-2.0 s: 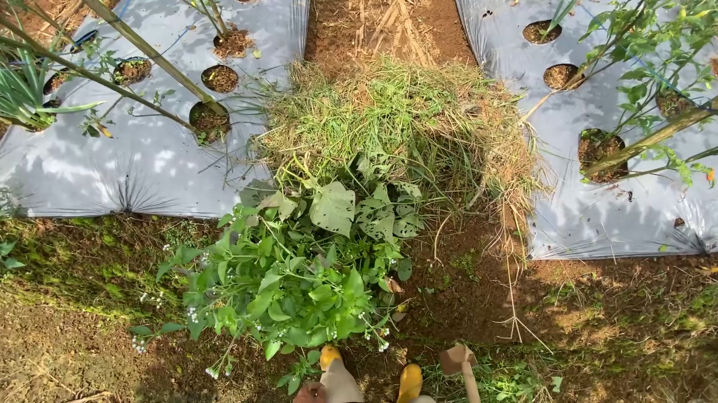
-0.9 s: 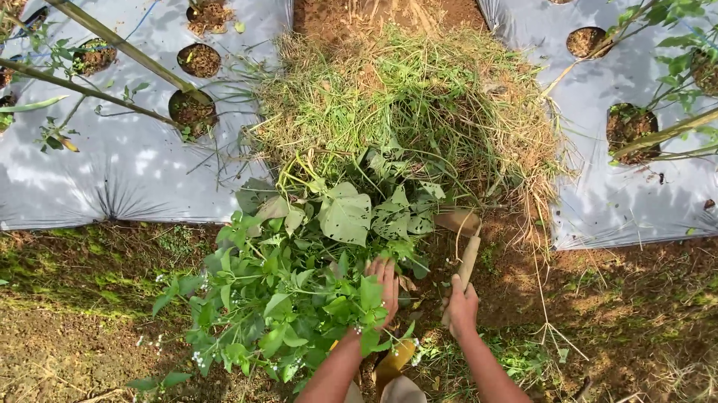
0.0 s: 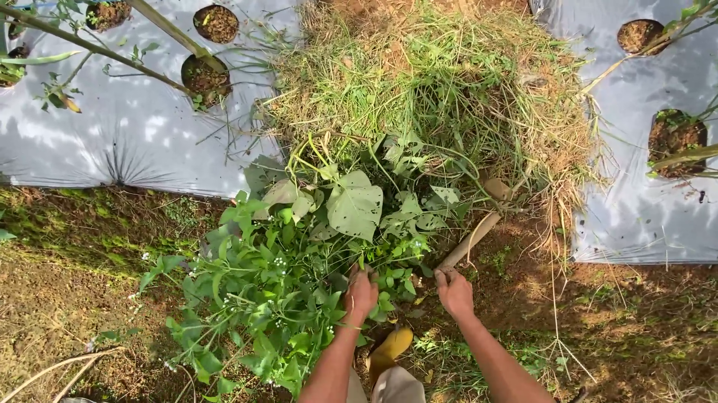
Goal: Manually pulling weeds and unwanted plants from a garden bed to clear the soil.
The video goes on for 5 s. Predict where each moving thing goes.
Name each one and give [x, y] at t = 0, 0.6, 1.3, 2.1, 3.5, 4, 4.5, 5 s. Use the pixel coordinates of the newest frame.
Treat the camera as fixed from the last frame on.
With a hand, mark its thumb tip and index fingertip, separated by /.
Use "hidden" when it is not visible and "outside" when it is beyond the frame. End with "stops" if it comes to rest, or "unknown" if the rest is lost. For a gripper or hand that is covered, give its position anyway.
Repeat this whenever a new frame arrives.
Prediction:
vine with broad holey leaves: [375, 204] [375, 204] [375, 204] [375, 204] [375, 204] [375, 204] [372, 199] [359, 204]
leafy weed clump with white flowers: [269, 293] [269, 294] [287, 291] [261, 274] [258, 275] [258, 271] [283, 280] [282, 282]
long thin weed stem: hidden hidden [428, 301] [484, 312] [455, 342] hidden hidden hidden
left hand: [374, 280]/[373, 277] [376, 279]/[374, 280] [395, 310]/[392, 313] [351, 285]/[352, 251] [346, 248]/[339, 236] [329, 255]/[319, 247] [330, 263]/[324, 252] [326, 273]/[319, 252]
right hand: [437, 275]/[436, 288] [385, 250]/[391, 258] [389, 273]/[398, 270] [513, 328]/[501, 339] [438, 342]/[441, 345] [374, 243]/[372, 238] [387, 217]/[393, 209] [332, 168]/[333, 133]

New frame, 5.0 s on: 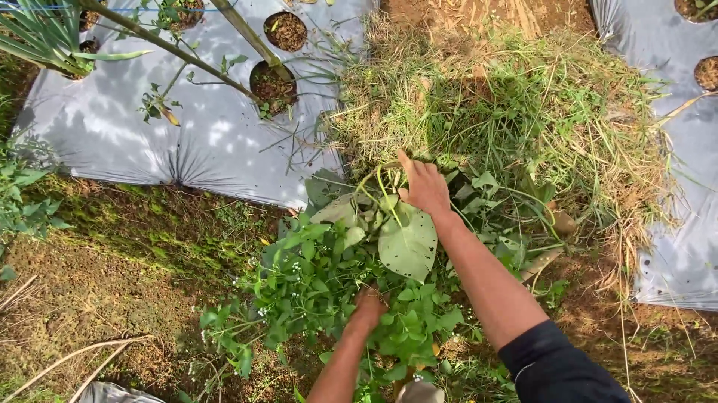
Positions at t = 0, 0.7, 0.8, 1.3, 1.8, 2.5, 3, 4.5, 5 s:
vine with broad holey leaves: [417, 227] [511, 257] [561, 262] outside outside [592, 389] [527, 334] stops
leafy weed clump with white flowers: [331, 297] [328, 297] [347, 300] [403, 271] [403, 271] [403, 271] [403, 271] [323, 289] [326, 288]
left hand: [382, 295]/[374, 272] [475, 309]/[465, 282] [516, 337]/[510, 290] outside/[681, 378] outside/[652, 389] [576, 369]/[570, 355] [451, 272]/[443, 243] [394, 296]/[399, 280] [395, 294]/[400, 279]
right hand: [397, 190]/[401, 156] [592, 199]/[591, 194] [677, 223]/[673, 218] outside outside outside [540, 353]/[530, 347] [487, 328]/[464, 298] [476, 289]/[474, 277]

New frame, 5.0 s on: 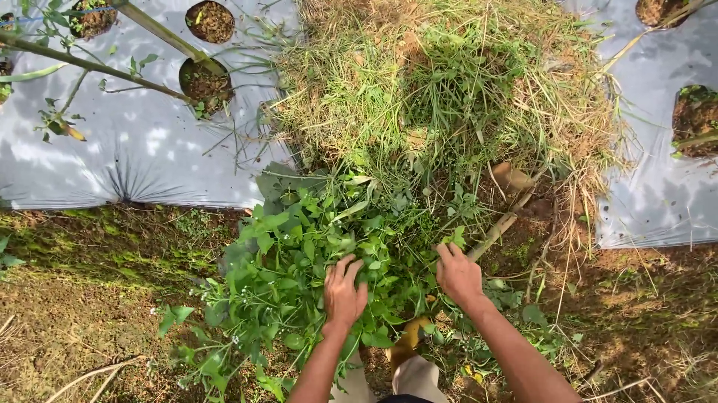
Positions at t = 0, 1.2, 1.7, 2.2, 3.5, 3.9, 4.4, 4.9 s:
left hand: [360, 281]/[362, 265] [376, 271]/[370, 261] [379, 277]/[373, 255] [380, 276]/[374, 254] [384, 265]/[377, 250] [387, 267]/[378, 251] [384, 275]/[375, 256] [385, 273]/[374, 257]
right hand: [440, 262]/[437, 251] [417, 284]/[416, 272] [449, 225]/[456, 216] [434, 213]/[437, 203] [416, 213]/[412, 201] [419, 236]/[416, 225] [409, 211]/[428, 221] [415, 236]/[417, 245]

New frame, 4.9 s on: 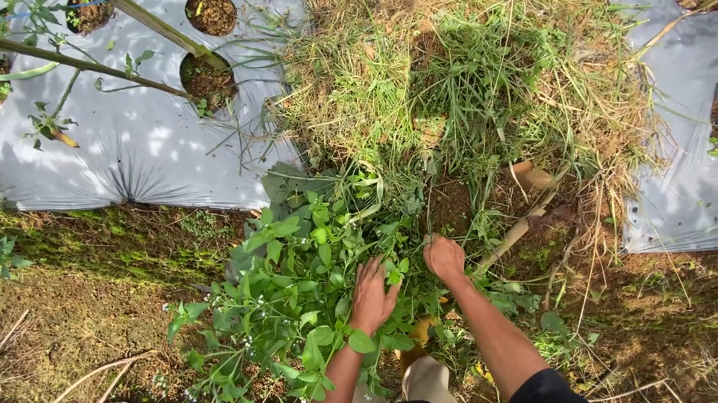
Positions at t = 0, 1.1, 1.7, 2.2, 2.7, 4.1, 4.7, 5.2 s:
right hand: [429, 240]/[430, 249] [421, 229]/[428, 243] [435, 226]/[449, 233] [441, 229]/[445, 209] [433, 235]/[443, 242] [431, 267]/[442, 270] [431, 246]/[435, 248] [441, 224]/[443, 225]

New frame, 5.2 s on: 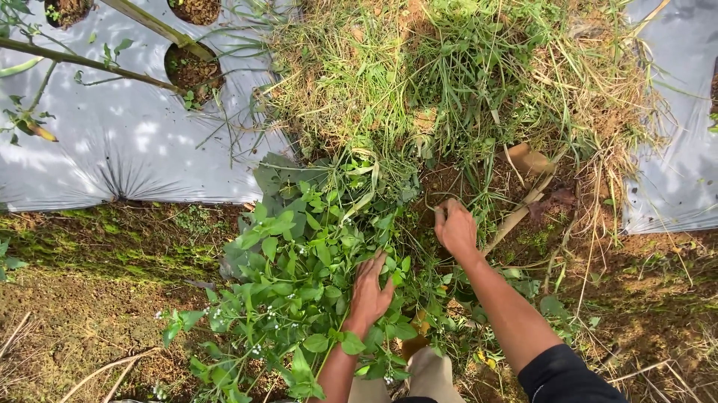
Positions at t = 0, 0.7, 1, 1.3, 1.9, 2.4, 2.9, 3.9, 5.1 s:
leafy weed clump with white flowers: [296, 297] [305, 287] [298, 287] [304, 289] [306, 280] [307, 281] [307, 282] [307, 284] [314, 290]
left hand: [389, 279]/[385, 255] [391, 257]/[389, 253] [376, 261]/[366, 250] [379, 276]/[369, 259] [375, 272]/[371, 262] [377, 260]/[375, 252] [377, 264]/[376, 263] [380, 269]/[382, 274] [385, 305]/[385, 284]
right hand: [437, 212]/[439, 213] [404, 220]/[407, 224] [408, 263]/[410, 261] [410, 258]/[416, 258] [412, 245]/[415, 244] [402, 247]/[399, 259] [399, 242]/[399, 249] [387, 239]/[389, 243] [390, 261]/[388, 270]

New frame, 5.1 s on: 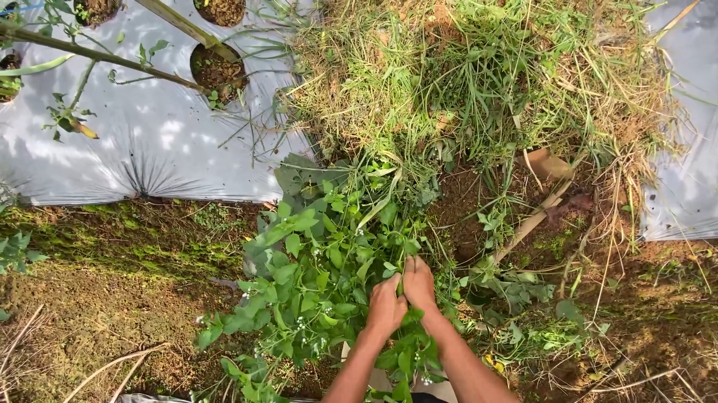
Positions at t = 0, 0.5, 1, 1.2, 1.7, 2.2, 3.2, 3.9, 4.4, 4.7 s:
leafy weed clump with white flowers: [331, 285] [327, 288] [314, 291] [322, 286] [331, 300] stops
left hand: [402, 302]/[401, 281] [418, 284]/[421, 283] [374, 266]/[373, 243] [375, 275]/[368, 252] [390, 290]/[381, 267] [378, 262]/[372, 254] [374, 259]/[363, 243] [383, 277]/[395, 241] [380, 275]/[387, 260] [370, 261]/[373, 252]
right hand: [406, 258]/[403, 267] [418, 295]/[417, 298] [424, 326]/[430, 318] [431, 335]/[429, 333] [397, 251]/[398, 240] [412, 227]/[422, 224] [399, 249]/[400, 251] [396, 259]/[391, 258] [421, 234]/[405, 239] [396, 229]/[388, 232]

